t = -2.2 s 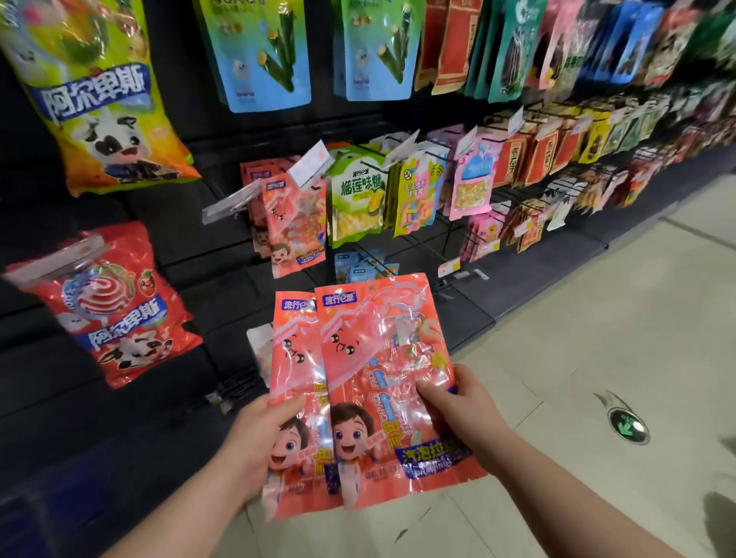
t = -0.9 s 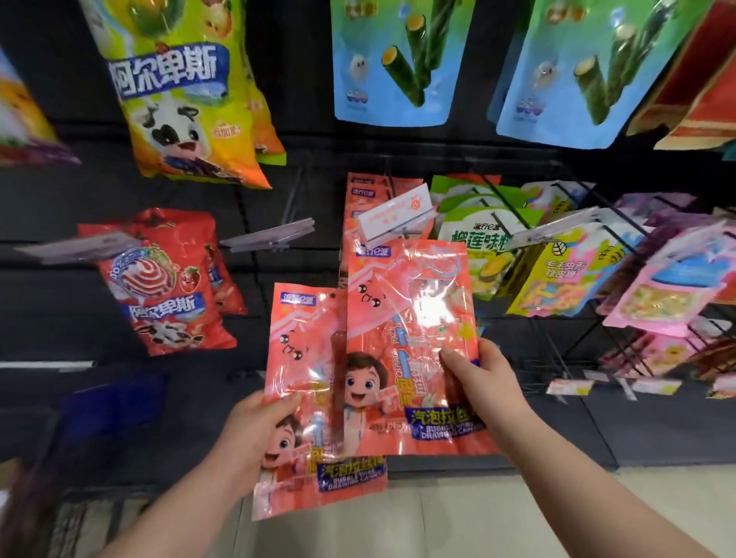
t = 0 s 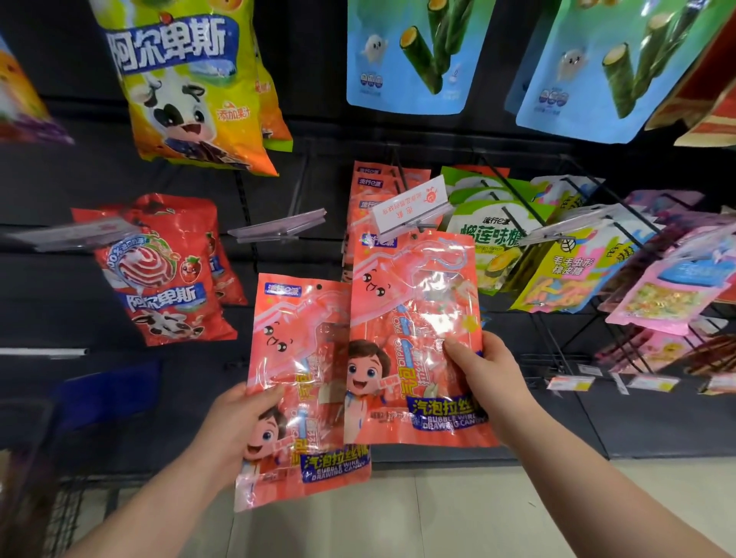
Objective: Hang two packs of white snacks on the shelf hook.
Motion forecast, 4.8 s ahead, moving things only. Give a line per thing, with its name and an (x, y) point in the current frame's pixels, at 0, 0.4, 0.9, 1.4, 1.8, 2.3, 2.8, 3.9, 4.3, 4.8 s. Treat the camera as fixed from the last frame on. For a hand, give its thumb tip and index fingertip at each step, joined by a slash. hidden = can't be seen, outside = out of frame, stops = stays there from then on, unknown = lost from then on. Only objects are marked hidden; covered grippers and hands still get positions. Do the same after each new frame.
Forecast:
pink bubble candy pack: (416, 339) (407, 298) (395, 268) (395, 237) hidden hidden hidden hidden hidden hidden
pink bubble candy pack: (308, 389) (291, 392) (274, 410) (340, 386) (404, 355) (402, 347) (397, 293) (388, 243) stops
left hand: (287, 391)/(285, 391) (277, 390)/(277, 388) (281, 393)/(279, 387) (334, 371)/(338, 360) (384, 348)/(392, 339) (383, 339)/(391, 331) (378, 297)/(376, 295) (352, 327)/(331, 278) (211, 418)/(162, 354) outside
right hand: (445, 333)/(449, 336) (431, 297)/(435, 297) (415, 264)/(415, 266) (424, 286)/(426, 286) (442, 330)/(432, 319) (438, 319)/(436, 321) (428, 276)/(430, 282) (385, 326)/(387, 285) (283, 387)/(276, 332) outside

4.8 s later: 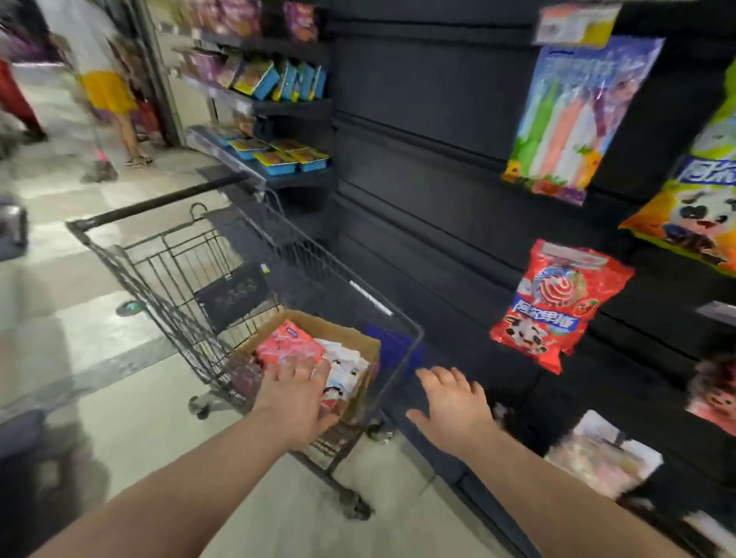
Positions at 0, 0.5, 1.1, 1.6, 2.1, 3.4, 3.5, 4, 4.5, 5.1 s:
pink bubble candy pack: (287, 349) (287, 349) (287, 349) (287, 349) (287, 349) (318, 363) (316, 360) (314, 363) (315, 349) (336, 304)
pink bubble candy pack: hidden hidden hidden hidden (273, 321) (282, 357) (282, 357) (280, 356) (281, 339) (305, 297)
left hand: (339, 409)/(326, 351) (246, 385)/(238, 338) (251, 331)/(244, 303) (269, 332)/(274, 315) (269, 345)/(275, 335) (277, 350)/(271, 344) (276, 347)/(272, 345) (275, 353)/(276, 347) (273, 341)/(274, 343) (301, 290)/(297, 292)
right hand: (406, 405)/(415, 363) (300, 384)/(314, 349) (313, 333)/(322, 313) (316, 338)/(330, 329) (291, 362)/(304, 360) (332, 371)/(333, 378) (330, 371)/(328, 374) (328, 374)/(322, 377) (319, 364)/(318, 367) (350, 319)/(347, 321)

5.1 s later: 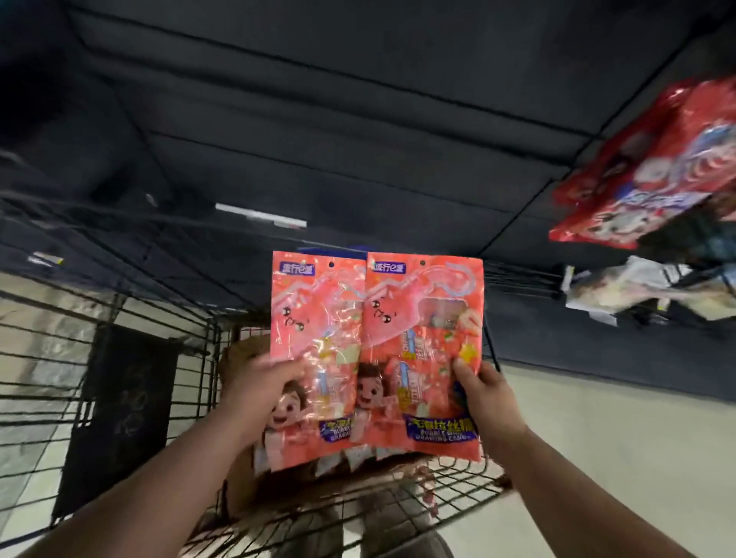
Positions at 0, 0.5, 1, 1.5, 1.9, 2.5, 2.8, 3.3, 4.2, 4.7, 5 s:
pink bubble candy pack: (421, 354) (693, 443) outside outside outside outside outside outside outside outside outside
pink bubble candy pack: (321, 357) (494, 358) outside outside outside (731, 308) (733, 310) (711, 307) (673, 320) (730, 318) outside
left hand: (311, 356)/(305, 364) (520, 378)/(517, 368) outside outside outside outside outside outside outside outside outside
right hand: (454, 359)/(446, 363) (691, 458)/(678, 449) outside outside outside outside outside outside outside outside outside

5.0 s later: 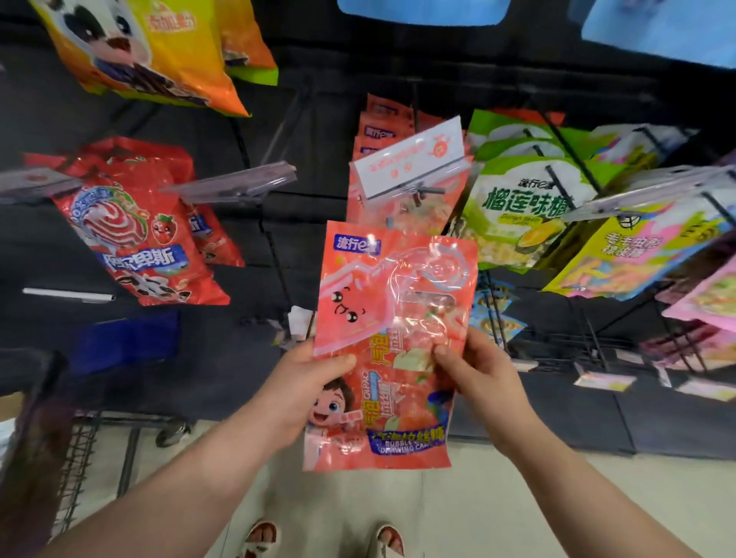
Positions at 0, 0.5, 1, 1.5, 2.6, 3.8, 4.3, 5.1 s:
pink bubble candy pack: (391, 347) (399, 322) (402, 316) (408, 311) (389, 229) stops
left hand: (352, 363)/(360, 351) (359, 334)/(361, 320) (364, 325)/(362, 314) (367, 318)/(365, 306) (367, 257)/(347, 244) outside outside outside
right hand: (429, 345)/(431, 339) (442, 319)/(442, 317) (448, 313)/(447, 308) (451, 302)/(449, 298) (426, 262)/(445, 244) outside outside outside

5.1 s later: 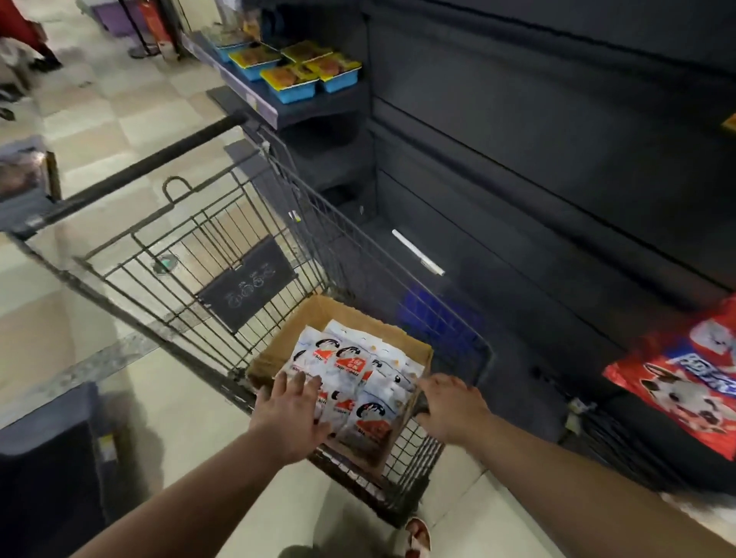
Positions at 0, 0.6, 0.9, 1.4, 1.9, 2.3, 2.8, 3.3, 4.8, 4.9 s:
White Rabbit candy pack: (374, 414) (374, 414) (374, 414) (373, 415) (366, 411) (360, 405) (363, 372) (435, 396) hidden hidden
White Rabbit candy pack: (345, 366) (345, 366) (345, 366) (345, 366) (353, 364) (346, 365) (324, 345) (385, 335) outside outside
left hand: (333, 416)/(316, 365) (334, 384)/(333, 355) (327, 378)/(324, 358) (344, 368)/(337, 352) (359, 345)/(348, 347) (348, 351)/(346, 350) (329, 331)/(333, 326) (396, 312)/(401, 311) outside outside
right hand: (411, 409)/(416, 378) (383, 402)/(397, 382) (364, 401)/(384, 392) (378, 405)/(399, 406) (385, 390)/(400, 400) (379, 394)/(376, 404) (388, 359)/(383, 369) (484, 391)/(472, 424) unknown

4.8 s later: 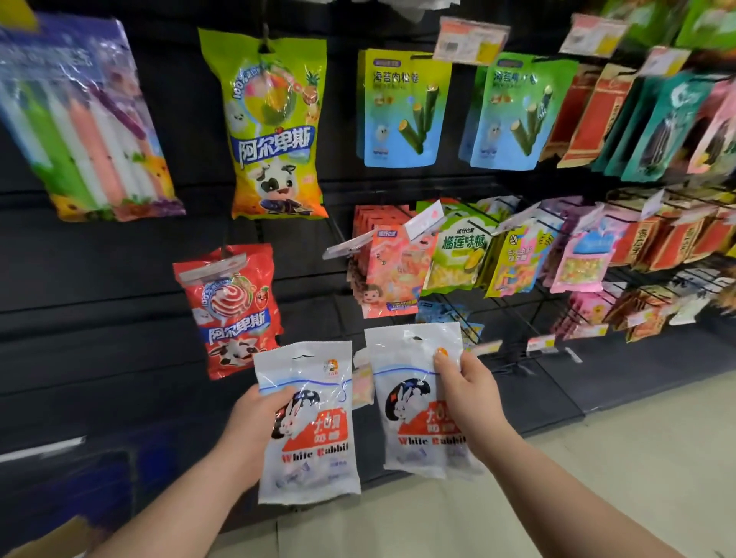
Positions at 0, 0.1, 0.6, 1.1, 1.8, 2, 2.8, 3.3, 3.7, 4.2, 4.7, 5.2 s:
White Rabbit candy pack: (421, 399) (410, 374) (367, 323) (354, 298) (350, 290) (349, 288) (342, 273) (342, 273) (342, 273) hidden hidden hidden
White Rabbit candy pack: (307, 422) (304, 402) (290, 370) (293, 355) (293, 353) (295, 351) (347, 350) (359, 325) (355, 302) (351, 296) (343, 282) (340, 277)
left hand: (302, 388)/(304, 381) (298, 368)/(301, 363) (282, 343)/(286, 336) (284, 333)/(285, 327) (284, 329)/(278, 324) (286, 330)/(285, 324) (338, 332)/(342, 325) (349, 312)/(353, 303) (342, 289)/(346, 280) (340, 280)/(341, 274) (335, 273)/(334, 267) (332, 272)/(325, 268)
right hand: (438, 351)/(438, 375) (426, 330)/(428, 355) (382, 291)/(382, 303) (363, 269)/(362, 282) (361, 263)/(364, 278) (358, 261)/(362, 274) (369, 300)/(361, 305) (374, 283)/(368, 285) (367, 261)/(363, 262) (363, 253)/(358, 256) (355, 247)/(355, 260) (354, 247)/(355, 257)

